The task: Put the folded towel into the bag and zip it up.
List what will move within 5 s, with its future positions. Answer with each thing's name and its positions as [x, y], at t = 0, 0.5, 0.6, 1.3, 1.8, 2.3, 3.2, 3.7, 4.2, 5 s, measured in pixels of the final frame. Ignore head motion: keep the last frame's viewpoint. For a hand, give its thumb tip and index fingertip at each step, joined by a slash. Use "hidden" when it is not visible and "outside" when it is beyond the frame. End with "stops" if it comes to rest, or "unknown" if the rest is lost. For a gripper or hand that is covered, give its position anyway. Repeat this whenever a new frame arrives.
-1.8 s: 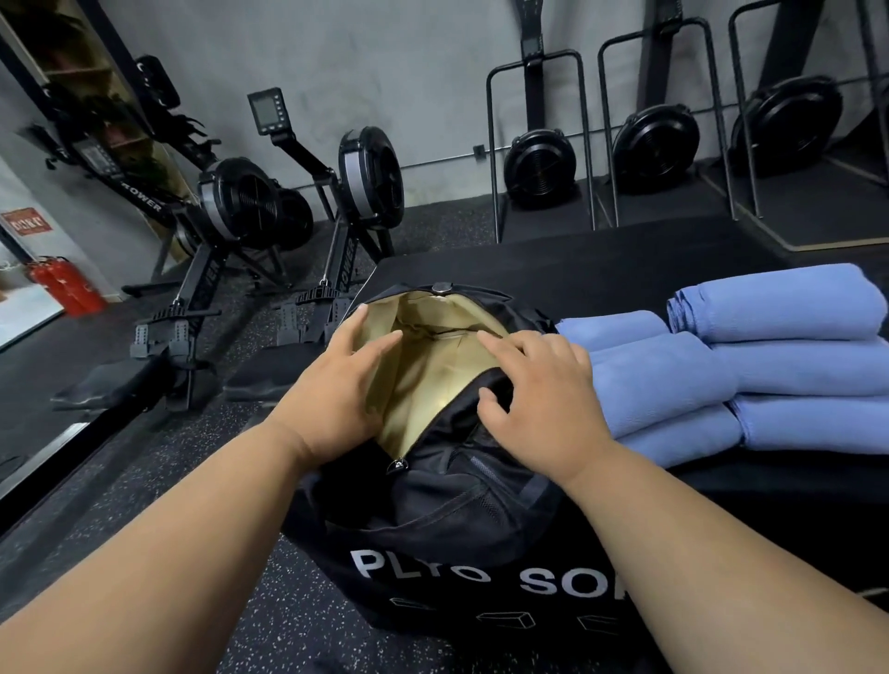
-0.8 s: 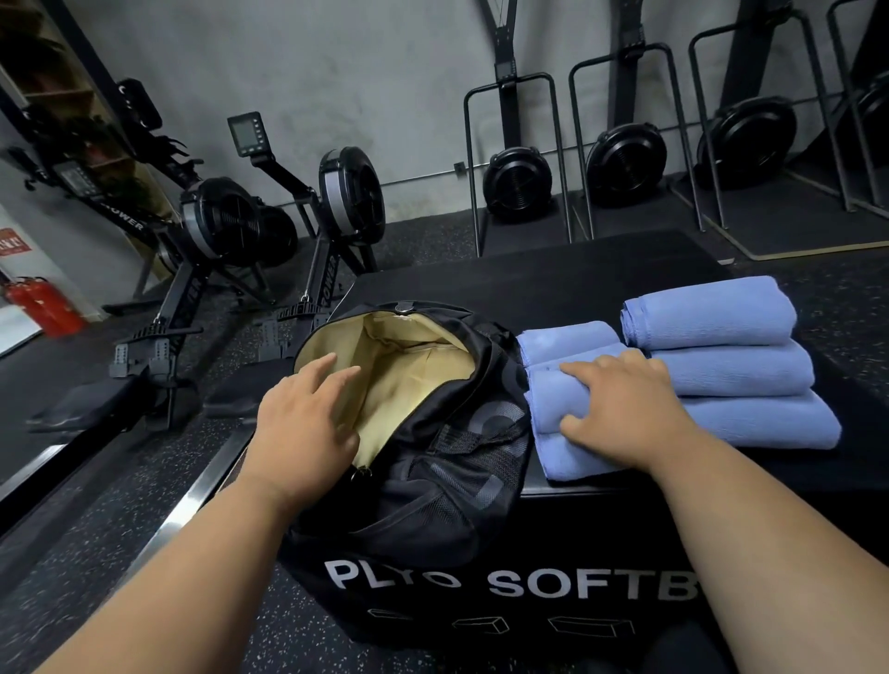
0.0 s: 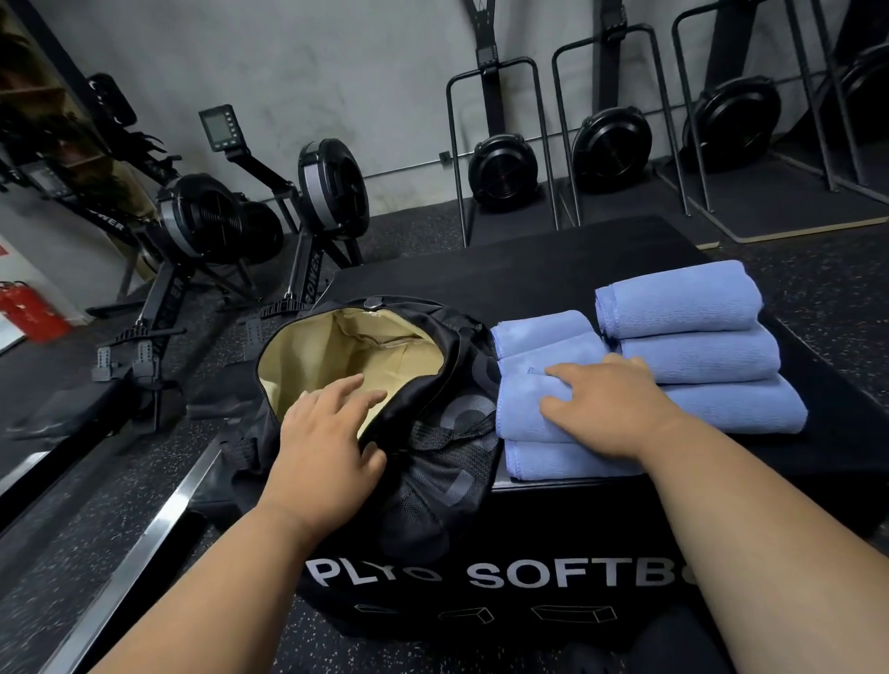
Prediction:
black duffel bag with tan lining: [378, 424] [374, 424] [375, 424] [327, 435] [327, 435] [339, 444] [311, 430] [279, 430] [303, 435] [339, 427]
folded blue towel: [569, 403] [567, 401] [561, 391] [442, 403] [400, 431] [393, 392] [352, 382] [353, 379] [348, 369] [348, 369]
folded blue towel: [569, 459] [569, 459] [569, 459] [569, 459] [569, 459] [569, 459] [569, 459] [569, 459] [569, 459] [544, 442]
left hand: [373, 455]/[382, 397] [405, 463]/[410, 407] [412, 463]/[417, 405] [428, 378]/[380, 338] [387, 388]/[350, 352] [311, 396]/[290, 355] [272, 387]/[259, 352] [264, 393]/[244, 348] [278, 395]/[258, 348] [302, 399]/[282, 351]
right hand: [547, 392]/[545, 369] [555, 381]/[569, 385] [559, 370]/[570, 377] [455, 383]/[455, 372] [392, 402]/[389, 399] [411, 366]/[427, 307] [361, 367]/[360, 349] [357, 360]/[360, 347] [343, 372]/[332, 358] [512, 443]/[525, 413]

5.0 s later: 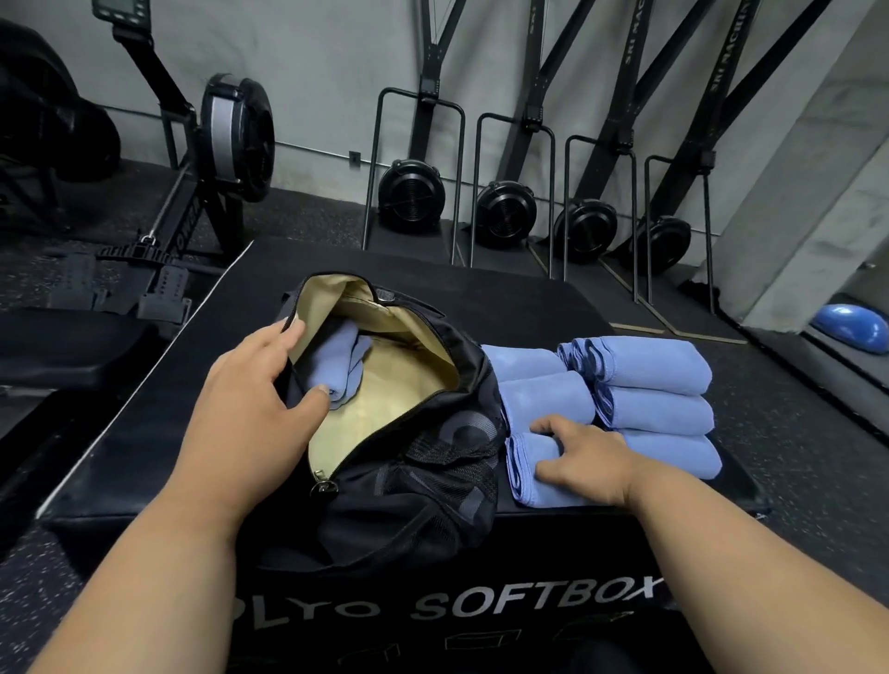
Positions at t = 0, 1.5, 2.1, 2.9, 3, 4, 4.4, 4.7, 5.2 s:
black duffel bag with tan lining: [389, 431] [339, 455] [358, 459] [393, 441] [395, 436] [394, 432] [403, 428] [403, 429] [414, 419]
folded blue towel: [563, 470] [379, 385] [349, 388] [423, 372] [427, 374] [470, 368] [480, 348] [479, 358] [496, 354]
left hand: [321, 387]/[296, 321] [291, 377]/[267, 311] [342, 393]/[348, 343] [394, 387]/[354, 372] [395, 391]/[348, 371] [418, 388]/[406, 404] [424, 359]/[428, 376] [435, 373]/[420, 399] [438, 369]/[436, 376]
right hand: [536, 468]/[531, 439] [400, 342]/[411, 325] [418, 428]/[427, 411] [456, 373]/[476, 376] [461, 377]/[473, 375] [485, 384]/[456, 355] [495, 369]/[473, 324] [499, 371]/[476, 327] [508, 372]/[483, 322]

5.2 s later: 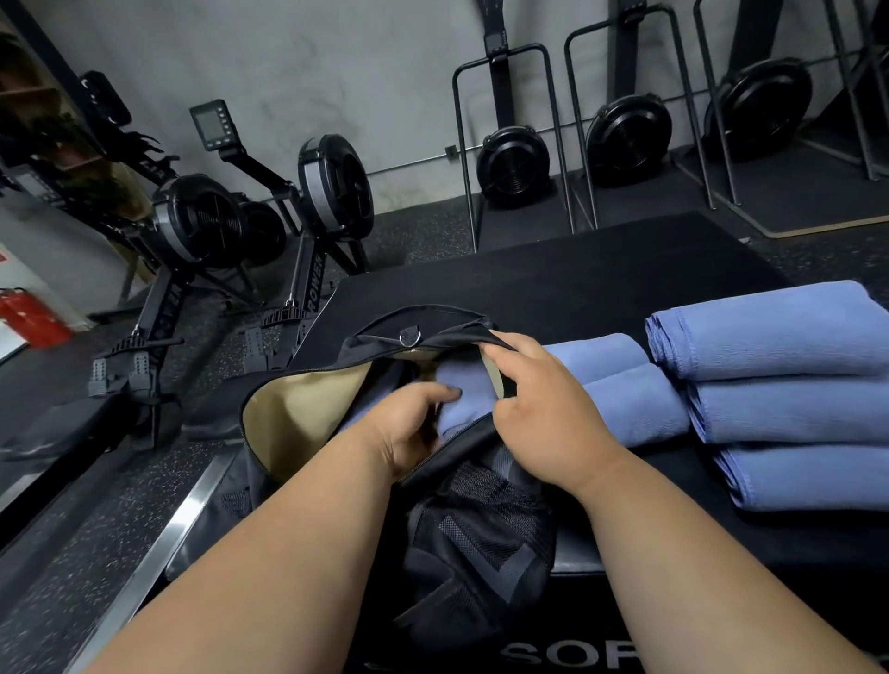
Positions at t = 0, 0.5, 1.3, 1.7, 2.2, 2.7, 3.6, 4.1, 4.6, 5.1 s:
black duffel bag with tan lining: [410, 472] [422, 468] [417, 477] [415, 483] [410, 470] [399, 473] [397, 483] [382, 478] [386, 481] [361, 510]
folded blue towel: [369, 400] [369, 400] [369, 400] [390, 383] hidden hidden hidden [353, 416] stops
folded blue towel: [633, 406] [633, 406] [633, 406] [633, 406] [633, 406] [633, 406] [611, 419] [606, 456] [614, 457] [460, 437]
left hand: [460, 397]/[469, 401] [477, 379]/[479, 378] [477, 416]/[452, 372] [421, 425]/[438, 396] [409, 395]/[403, 389] [406, 397]/[409, 397] [401, 414]/[404, 381] [440, 456]/[443, 410] [444, 461]/[447, 407] [466, 473]/[473, 455]
right hand: [516, 398]/[479, 342] [515, 391]/[470, 336] [514, 395]/[476, 341] [511, 402]/[486, 349] [500, 400]/[481, 351] [491, 389]/[482, 347] [585, 421]/[559, 374] [591, 462]/[601, 456] [595, 429]/[615, 409] [455, 387]/[496, 386]

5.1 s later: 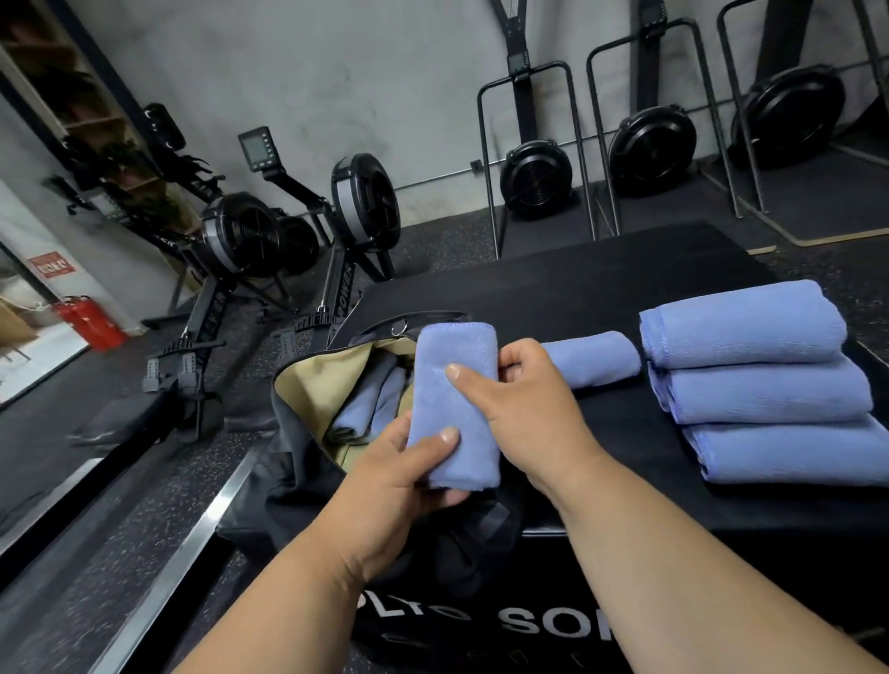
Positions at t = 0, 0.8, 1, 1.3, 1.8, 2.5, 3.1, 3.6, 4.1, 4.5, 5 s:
black duffel bag with tan lining: [375, 459] [399, 460] stops
folded blue towel: [456, 404] [386, 381] [396, 376] [404, 364] [415, 365] [412, 370] [409, 362] stops
left hand: [459, 432]/[468, 422] [401, 390]/[404, 392] [409, 402]/[408, 406] [407, 385]/[413, 398] [414, 385]/[421, 401] [414, 402]/[388, 380] [432, 406]/[407, 370] [442, 383]/[430, 350] [448, 382]/[431, 353] [444, 383]/[422, 362] [440, 430]/[438, 406]
right hand: [453, 364]/[489, 367] [465, 382]/[468, 357] [471, 385]/[465, 358] [474, 384]/[472, 366] [472, 379]/[469, 347] [468, 383]/[466, 351] [489, 380]/[468, 345] [530, 375]/[518, 361] [538, 377]/[535, 359] [557, 396]/[559, 357] [560, 402]/[555, 360]

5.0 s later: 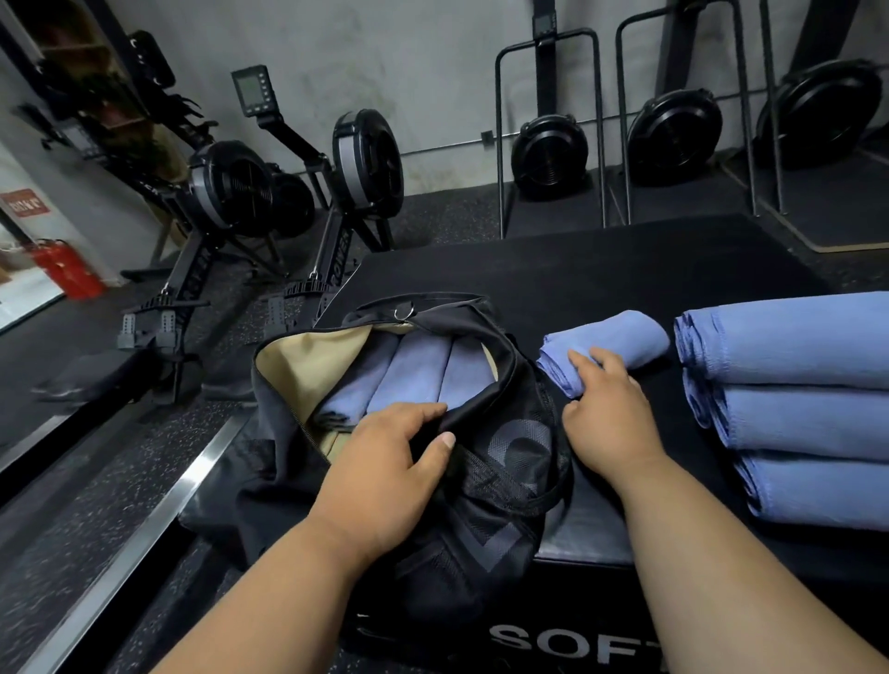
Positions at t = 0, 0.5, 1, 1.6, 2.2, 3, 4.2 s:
black duffel bag with tan lining: [396, 452] [390, 455] [391, 453] [382, 458] [386, 462] [375, 480] [367, 492]
folded blue towel: [603, 349] [606, 354] [603, 346] [624, 425] [608, 404] [429, 419] [385, 437]
left hand: [446, 433]/[444, 403] [476, 471]/[469, 421] [471, 480]/[479, 436] [463, 504]/[445, 447] [445, 515]/[431, 453] [339, 475]/[326, 407] [362, 476]/[344, 414]
right hand: [579, 406]/[576, 357] [590, 410]/[576, 352] [581, 392]/[576, 356] [617, 436]/[616, 412] [613, 432]/[614, 364] [480, 447]/[422, 402] [386, 431]/[413, 353]

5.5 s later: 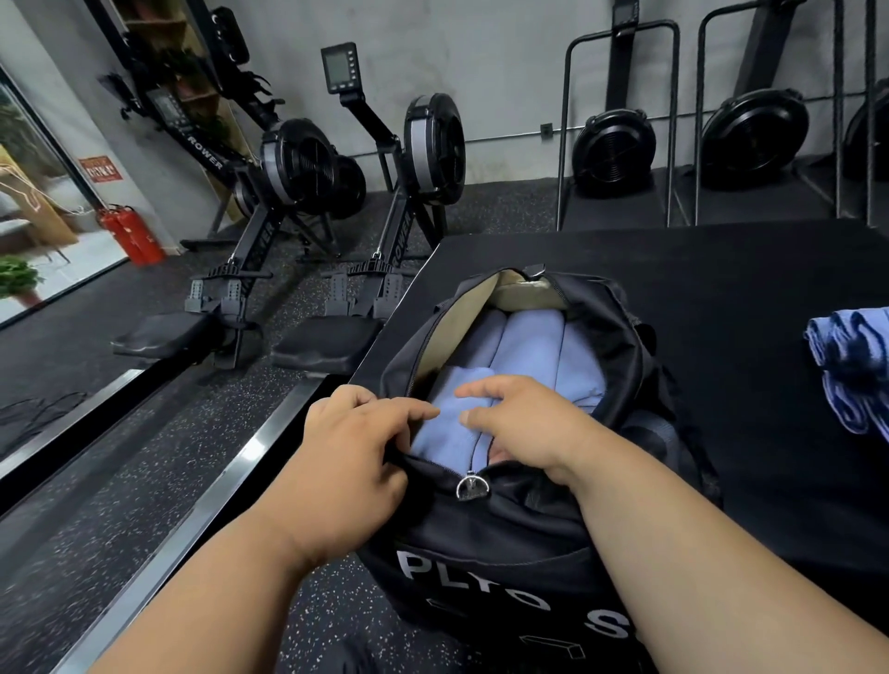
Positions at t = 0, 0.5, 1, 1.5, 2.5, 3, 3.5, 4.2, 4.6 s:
black duffel bag with tan lining: [528, 431] [534, 436] [533, 441] [560, 439] [556, 446] stops
folded blue towel: [456, 421] [447, 441] [457, 437] [466, 440] stops
folded blue towel: [850, 341] [850, 341] [850, 341] [850, 341] outside [753, 359] [652, 405] [583, 417] [528, 397]
left hand: [384, 470]/[435, 410] [387, 476]/[437, 415] [403, 481]/[443, 413] [606, 491]/[645, 427] [769, 469]/[782, 398] [679, 393]/[571, 300] [588, 367]/[523, 320] [563, 354]/[480, 321] [524, 358]/[435, 313]
right hand: [469, 413]/[457, 390] [458, 449]/[436, 403] [477, 437]/[459, 388] [782, 374]/[760, 354] outside [831, 387]/[818, 343] [707, 407]/[707, 411] [600, 430]/[630, 425] [597, 374]/[598, 392]

